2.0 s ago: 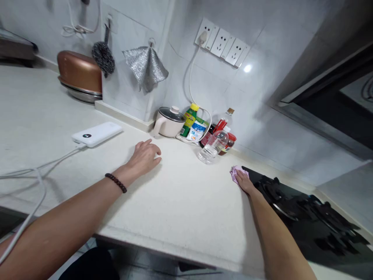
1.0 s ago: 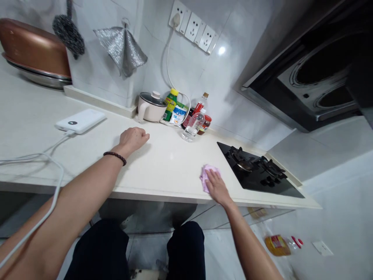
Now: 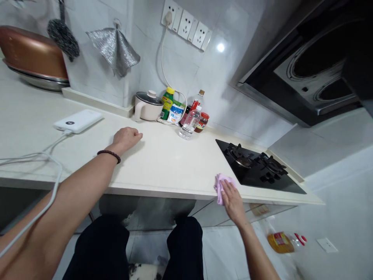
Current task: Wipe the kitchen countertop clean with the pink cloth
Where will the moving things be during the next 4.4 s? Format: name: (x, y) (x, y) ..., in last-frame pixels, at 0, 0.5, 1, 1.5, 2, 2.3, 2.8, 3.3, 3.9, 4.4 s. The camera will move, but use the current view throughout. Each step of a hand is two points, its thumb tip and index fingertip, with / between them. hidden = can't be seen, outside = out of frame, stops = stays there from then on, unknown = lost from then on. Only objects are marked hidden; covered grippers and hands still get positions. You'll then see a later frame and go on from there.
pink cloth: (223, 187) (162, 180) (221, 169) (156, 156) (162, 156) (130, 133) (128, 124) (115, 133) (89, 160) (128, 133)
left hand: (141, 136)/(138, 141) (138, 136)/(135, 140) (140, 135)/(138, 140) (137, 130)/(136, 134) (168, 160)/(169, 152) (138, 135)/(135, 129) (135, 127)/(132, 122) (124, 135)/(119, 128) (98, 164)/(99, 150) (136, 135)/(130, 128)
right hand: (222, 192)/(219, 181) (154, 187)/(154, 171) (217, 168)/(215, 161) (166, 140)/(166, 135) (183, 139)/(181, 134) (180, 140)/(175, 138) (171, 140)/(167, 139) (173, 142)/(169, 141) (170, 142)/(166, 142) (169, 141)/(165, 142)

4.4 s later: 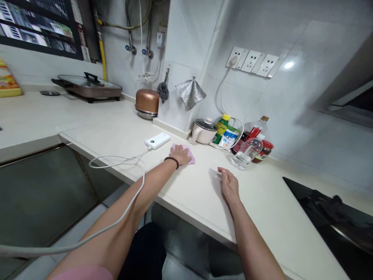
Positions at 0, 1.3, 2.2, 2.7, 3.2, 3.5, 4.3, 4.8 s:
pink cloth: (185, 154) (158, 170) (158, 168) (199, 167) (199, 158) (183, 145) (199, 149) (228, 179)
clear plastic water bottle with white cap: (247, 153) hidden (216, 160) (265, 173) stops
left hand: (192, 157)/(187, 150) (162, 176)/(162, 163) (165, 174)/(163, 161) (209, 176)/(202, 162) (206, 163)/(202, 154) (189, 148)/(183, 142) (207, 152)/(201, 145) (238, 188)/(233, 175)

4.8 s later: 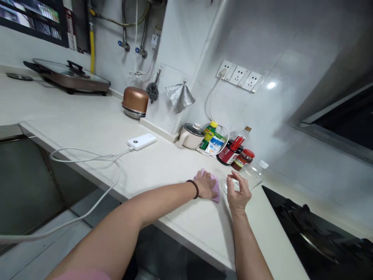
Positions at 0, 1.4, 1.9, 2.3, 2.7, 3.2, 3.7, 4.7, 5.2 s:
pink cloth: (210, 186) (167, 193) (160, 162) (174, 156) (200, 198) (194, 192) (205, 165) (201, 214) (194, 189)
left hand: (219, 196)/(215, 181) (174, 206)/(175, 184) (168, 168)/(164, 156) (182, 162)/(177, 152) (208, 186)/(208, 182) (189, 153)/(186, 160) (191, 155)/(188, 161) (185, 153)/(184, 158) (189, 150)/(189, 156)
right hand: (230, 179)/(233, 173) (227, 182)/(228, 177) (222, 180)/(223, 175) (220, 179)/(221, 174) (220, 181)/(220, 176) (188, 191)/(187, 182) (201, 161)/(202, 159) (197, 212)/(197, 196) (189, 185)/(189, 175)

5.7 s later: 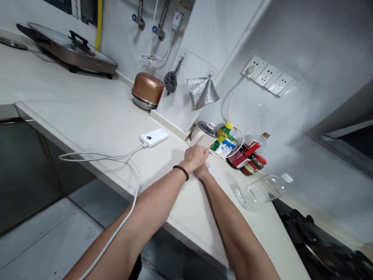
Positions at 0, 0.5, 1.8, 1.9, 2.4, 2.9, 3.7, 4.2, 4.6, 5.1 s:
pink cloth: (205, 166) (210, 193) (258, 234) (262, 228) (252, 209) (233, 181) (267, 210) (250, 205) (245, 213) (290, 262)
clear plastic water bottle with white cap: (262, 191) (262, 191) (262, 191) (262, 191) (252, 183) (224, 164) stops
left hand: (207, 150)/(203, 155) (204, 156)/(200, 161) (202, 161)/(198, 164) (202, 161)/(199, 164) (205, 162)/(201, 165) (206, 164)/(201, 169) (202, 163)/(198, 167) (205, 165)/(201, 168) (201, 163)/(197, 166) (201, 163)/(196, 166)
right hand: (189, 160)/(188, 153) (205, 189)/(204, 178) (253, 226)/(250, 213) (258, 221)/(255, 211) (246, 199)/(241, 196) (224, 173)/(222, 171) (262, 202)/(262, 200) (246, 198)/(245, 193) (241, 209)/(239, 200) (285, 252)/(281, 242)

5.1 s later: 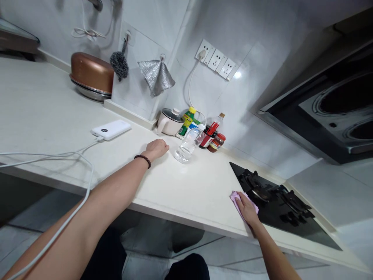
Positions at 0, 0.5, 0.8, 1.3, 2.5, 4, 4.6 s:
pink cloth: (241, 204) (203, 197) (179, 190) (238, 213) (221, 163) (190, 178) (190, 178)
clear plastic water bottle with white cap: (189, 144) (189, 144) (189, 144) (189, 144) (189, 144) (189, 144) (201, 150)
left hand: (167, 147)/(164, 151) (169, 148)/(166, 153) (167, 148)/(164, 152) (167, 147)/(163, 153) (175, 153)/(170, 159) (169, 151)/(166, 153) (168, 150)/(166, 153)
right hand: (237, 199)/(236, 193) (195, 195)/(197, 184) (169, 190)/(172, 176) (235, 209)/(234, 201) (216, 158)/(216, 158) (194, 161)/(198, 153) (203, 146)/(200, 149)

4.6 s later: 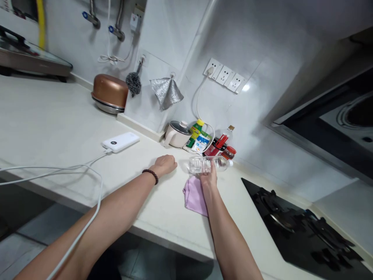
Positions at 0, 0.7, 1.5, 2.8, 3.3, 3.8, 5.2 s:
pink cloth: (196, 195) (196, 195) (196, 195) (224, 178) (216, 168) hidden (245, 212)
clear plastic water bottle with white cap: (209, 164) (212, 163) (200, 155) stops
right hand: (211, 160)/(207, 163) (210, 160)/(217, 163) (198, 153)/(207, 152) (221, 174)/(222, 174) (212, 169)/(211, 167) unknown

